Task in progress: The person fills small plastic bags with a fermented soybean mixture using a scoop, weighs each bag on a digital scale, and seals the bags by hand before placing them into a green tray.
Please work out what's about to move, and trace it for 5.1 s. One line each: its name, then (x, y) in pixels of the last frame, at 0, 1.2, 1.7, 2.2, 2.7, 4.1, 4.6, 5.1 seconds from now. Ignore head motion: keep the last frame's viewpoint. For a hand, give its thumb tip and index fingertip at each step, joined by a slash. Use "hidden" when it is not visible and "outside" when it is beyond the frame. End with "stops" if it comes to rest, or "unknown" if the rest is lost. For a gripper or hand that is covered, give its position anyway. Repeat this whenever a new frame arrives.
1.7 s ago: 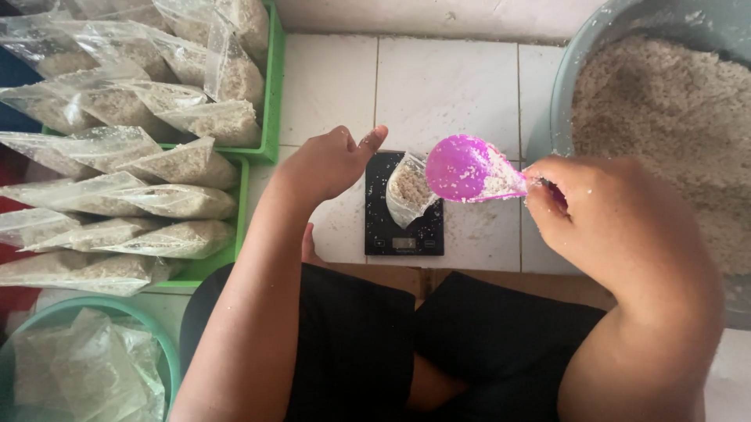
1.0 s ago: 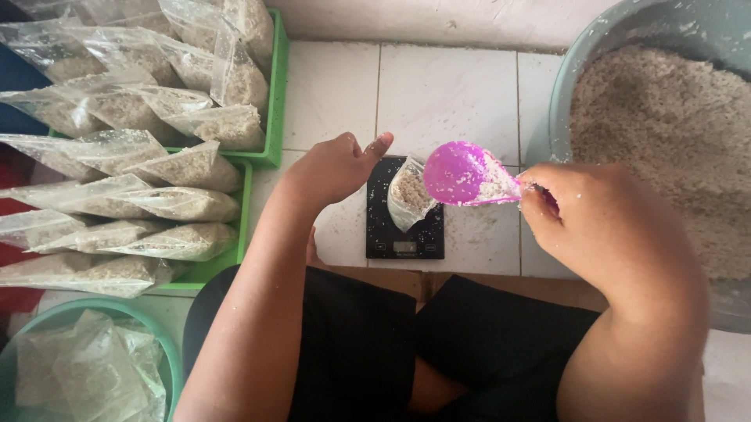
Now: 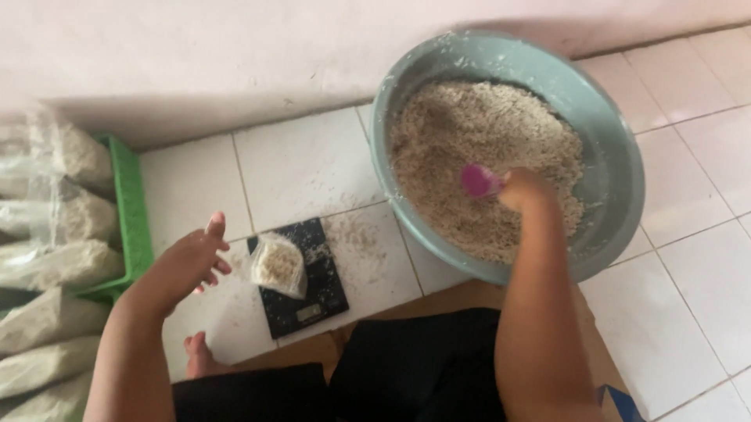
pink plastic scoop: (481, 182) (411, 184) (302, 241) (285, 255) (286, 256) (280, 259) stops
left hand: (222, 213)/(235, 254) (220, 224)/(236, 264) (256, 267)/(238, 282) (259, 261)/(262, 262) (259, 261)/(260, 261) (252, 263)/(254, 263) stops
right hand: (505, 193)/(505, 203) (459, 192)/(450, 199) (348, 239)/(345, 238) (322, 252)/(340, 263) (324, 255)/(338, 265) (326, 267)/(333, 290) (322, 265)/(330, 284) (328, 267)/(334, 285)

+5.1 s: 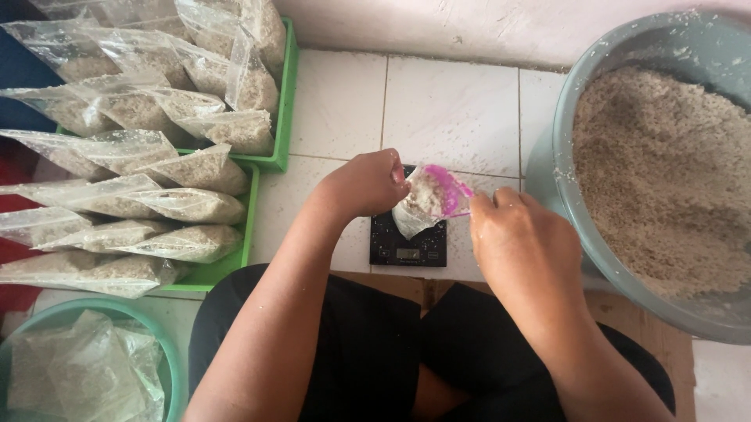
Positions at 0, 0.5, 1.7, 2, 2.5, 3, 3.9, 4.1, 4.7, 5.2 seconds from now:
pink plastic scoop: (444, 192) (449, 189) (454, 187) (454, 185) (449, 182) (448, 184) (617, 142) (678, 151) (656, 147) (476, 173)
left hand: (397, 185)/(395, 186) (408, 182)/(396, 184) (412, 170)/(389, 180) (411, 177)/(393, 184) (402, 188)/(395, 186) (403, 184)/(394, 185) (405, 117)/(388, 129) (411, 118)/(393, 130) (410, 117)/(396, 132) (410, 169)/(393, 175)
right hand: (489, 218)/(490, 236) (493, 213)/(501, 234) (503, 203)/(518, 224) (502, 199)/(510, 220) (501, 198)/(504, 220) (497, 200)/(499, 213) (694, 178)/(675, 170) (750, 180)/(733, 193) (728, 177)/(707, 173) (537, 195)/(530, 188)

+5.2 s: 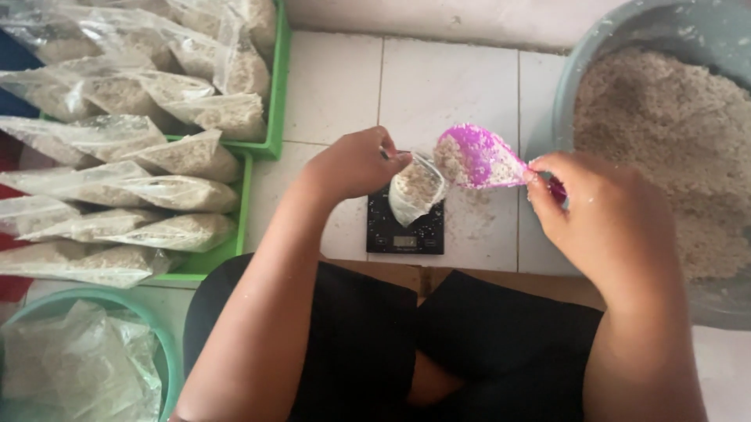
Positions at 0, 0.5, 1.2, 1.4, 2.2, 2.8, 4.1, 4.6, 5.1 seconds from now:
pink plastic scoop: (479, 159) (432, 179) (434, 179) (436, 177) (458, 168) (475, 161) (504, 150) (431, 180) (431, 181)
left hand: (411, 155)/(393, 162) (399, 172)/(398, 167) (398, 172)/(395, 172) (399, 170)/(395, 169) (406, 154)/(387, 164) (406, 151)/(383, 163) (395, 160)/(380, 176) (402, 179)/(387, 191) (396, 175)/(390, 191)
right hand: (542, 182)/(535, 174) (504, 203)/(493, 228) (482, 194)/(487, 206) (489, 191)/(498, 207) (522, 184)/(525, 202) (538, 176)/(526, 170) (565, 187)/(553, 181) (474, 214)/(468, 215) (467, 208)/(468, 219)

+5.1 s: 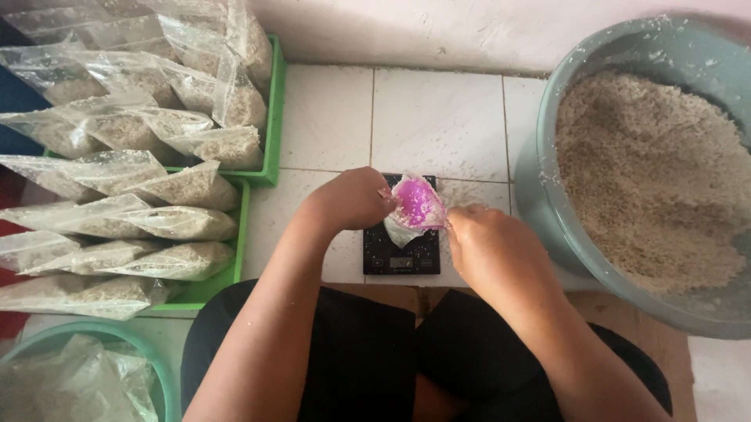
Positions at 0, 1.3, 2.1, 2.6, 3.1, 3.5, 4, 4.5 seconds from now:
pink plastic scoop: (420, 204) (454, 186) (446, 188) stops
left hand: (387, 199)/(382, 215) (385, 179)/(368, 195) (395, 200)/(381, 200) (401, 187)/(378, 198) (414, 191)/(397, 176) (410, 176)/(393, 167) (413, 179)/(393, 169) (417, 181)/(398, 171)
right hand: (456, 229)/(457, 240) (513, 206)/(509, 210) (493, 199)/(499, 206) (495, 203)/(501, 213) (497, 201)/(502, 210) (508, 198)/(509, 204) (499, 200)/(513, 221) (501, 200)/(511, 219)

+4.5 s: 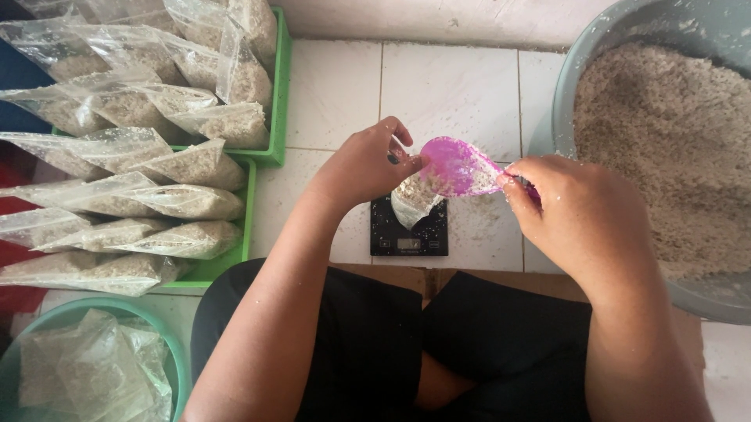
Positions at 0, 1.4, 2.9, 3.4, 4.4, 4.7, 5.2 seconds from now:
pink plastic scoop: (459, 168) (461, 166) (549, 136) (675, 180) (660, 222) stops
left hand: (428, 161)/(409, 151) (428, 158)/(408, 140) (398, 124)/(390, 129) (397, 129)/(381, 127) (376, 167)/(388, 134) (387, 178)/(414, 145) (397, 195)/(414, 155)
right hand: (516, 180)/(526, 201) (516, 178)/(519, 187) (616, 160)/(605, 169) (687, 208)/(679, 211) (471, 207)/(463, 190) (430, 215)/(436, 206) (467, 202)/(469, 203)

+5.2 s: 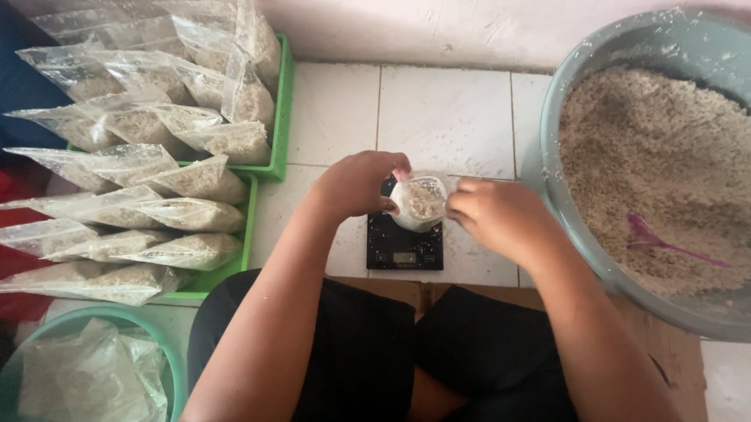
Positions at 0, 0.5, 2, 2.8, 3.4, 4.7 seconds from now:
small clear bag of soybean mixture: (419, 202) (422, 205) (422, 211) (426, 209) (434, 211) (393, 171)
left hand: (393, 209)/(408, 171) (403, 204)/(412, 179) (412, 204)/(412, 197) (417, 207)/(416, 191) (422, 204)/(423, 202) (388, 140)/(378, 147)
right hand: (459, 216)/(461, 217) (435, 221)/(444, 186) (439, 207)/(444, 203) (457, 207)/(460, 199) (456, 206)/(458, 206) (531, 150)/(561, 117)

